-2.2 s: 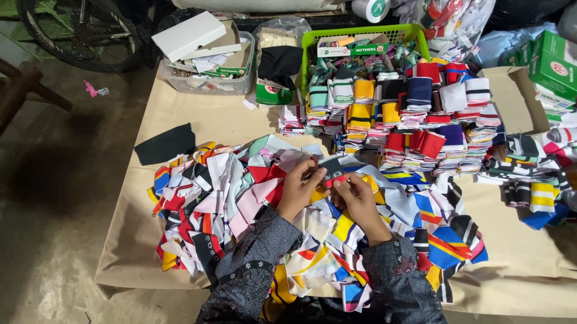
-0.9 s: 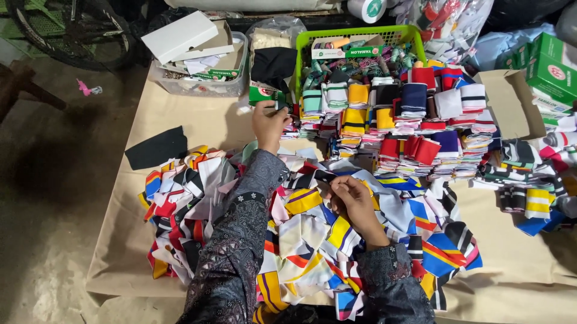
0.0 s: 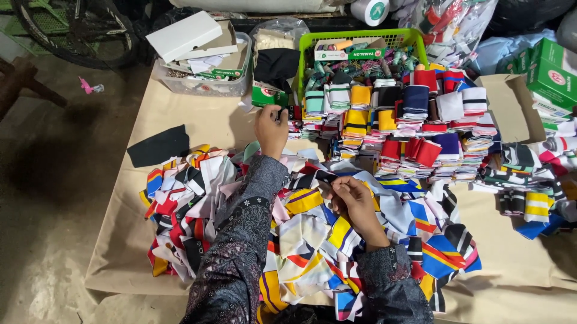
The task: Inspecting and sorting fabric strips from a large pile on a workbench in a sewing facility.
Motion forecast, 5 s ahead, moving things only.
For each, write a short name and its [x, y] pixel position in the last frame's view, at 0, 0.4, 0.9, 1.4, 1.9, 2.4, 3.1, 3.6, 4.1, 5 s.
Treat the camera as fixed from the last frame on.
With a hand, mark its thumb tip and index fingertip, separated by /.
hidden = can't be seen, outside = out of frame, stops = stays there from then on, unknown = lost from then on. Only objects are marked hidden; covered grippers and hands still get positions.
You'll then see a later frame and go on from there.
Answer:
royal blue and pale blue fabric strip: [371, 181] [371, 181] [371, 181] [371, 181] [371, 181] [371, 181] [360, 179] [330, 176] [328, 181] [317, 218]
left hand: [284, 112]/[280, 108] [283, 113]/[279, 99] [291, 125]/[294, 105] [294, 157]/[297, 149] [298, 167]/[295, 170] [301, 165]/[297, 167] [304, 177]/[314, 167] [270, 157]/[274, 155] [271, 152]/[274, 152] [301, 198]/[324, 199]
right hand: [336, 185]/[331, 183] [335, 185]/[330, 184] [335, 185]/[330, 183] [337, 185]/[334, 183] [337, 200]/[338, 192] [373, 225]/[380, 209] [374, 209]/[370, 203] [377, 208]/[372, 200] [379, 205]/[380, 201] [335, 256]/[337, 240]

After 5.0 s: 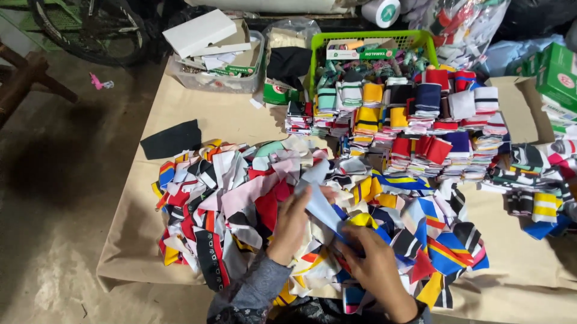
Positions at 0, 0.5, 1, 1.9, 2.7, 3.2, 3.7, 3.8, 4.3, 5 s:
royal blue and pale blue fabric strip: [323, 209] [297, 208] [338, 188] [291, 243] [312, 231] [279, 209] [328, 233] [319, 237] [318, 242] [307, 209]
left hand: [308, 189]/[330, 191] [259, 195]/[280, 187] [278, 203]/[290, 195] [262, 202]/[269, 208] [201, 180]/[214, 172] [250, 191]/[246, 173] [312, 233]/[327, 217] [301, 234]/[313, 212] [316, 258]/[321, 228] [273, 197]/[272, 180]
right hand: [339, 246]/[341, 231] [351, 227]/[350, 211] [389, 173]/[395, 186] [318, 258]/[316, 252] [414, 256]/[407, 250] [398, 239]/[388, 240] [352, 260]/[351, 264] [344, 264]/[339, 271] [346, 262]/[335, 265] [352, 221]/[345, 225]

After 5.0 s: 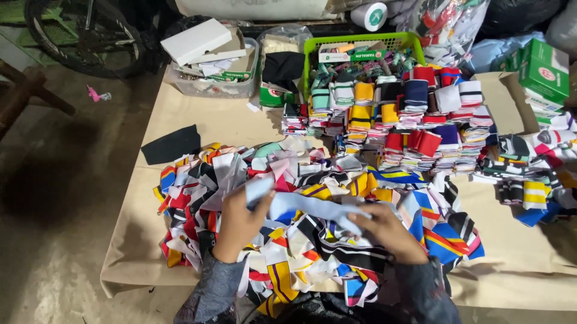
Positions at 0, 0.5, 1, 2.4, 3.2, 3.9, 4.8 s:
royal blue and pale blue fabric strip: [305, 205] [238, 208] [283, 199] [278, 201] [279, 202] [295, 203] [316, 202]
left hand: [272, 194]/[269, 178] [119, 181]/[95, 177] [336, 228]/[339, 198] [340, 201]/[337, 197] [338, 199]/[337, 193] [345, 225]/[353, 216] [263, 188]/[276, 171]
right hand: [349, 216]/[343, 220] [362, 201]/[356, 202] [356, 199]/[353, 196] [346, 200]/[343, 196] [351, 196]/[347, 196] [352, 198]/[357, 207] [385, 212]/[383, 215]

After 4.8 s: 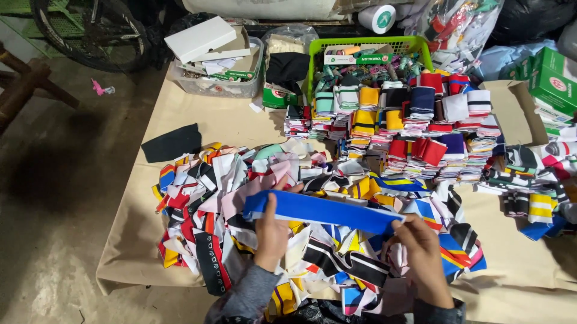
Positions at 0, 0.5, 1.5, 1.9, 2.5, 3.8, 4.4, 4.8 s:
royal blue and pale blue fabric strip: [323, 212] [334, 199] [342, 202] [336, 199] [336, 196] [336, 200] [334, 200] [366, 214]
left hand: [268, 196]/[283, 177] [269, 183]/[267, 195] [265, 182]/[267, 178] [257, 175]/[257, 171] [257, 175]/[258, 168] [267, 175]/[265, 168] [265, 174]/[265, 170] [285, 193]/[285, 188]
right hand: [395, 224]/[392, 227] [415, 215]/[414, 222] [420, 215]/[418, 217] [418, 215]/[416, 218] [416, 213]/[414, 217] [413, 214]/[411, 213] [407, 216]/[406, 212] [448, 220]/[445, 224]

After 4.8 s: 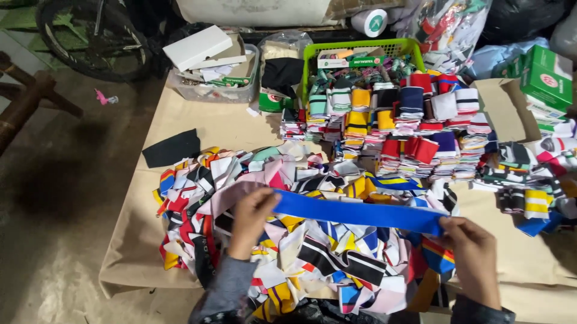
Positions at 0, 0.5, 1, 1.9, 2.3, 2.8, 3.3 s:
royal blue and pale blue fabric strip: [359, 214] [299, 209] [318, 210] [311, 211] [316, 211] stops
left hand: [279, 195]/[279, 191] [291, 203]/[290, 198] [293, 207]/[292, 199] [296, 198]/[293, 193] [302, 203]/[301, 196] [299, 199]/[298, 194] [303, 208]/[301, 203]
right hand: [440, 219]/[437, 223] [308, 207]/[311, 200] [314, 225]/[312, 218] [307, 209]/[307, 209] [313, 207]/[313, 207] [315, 206]/[314, 206] [314, 208]/[320, 180]

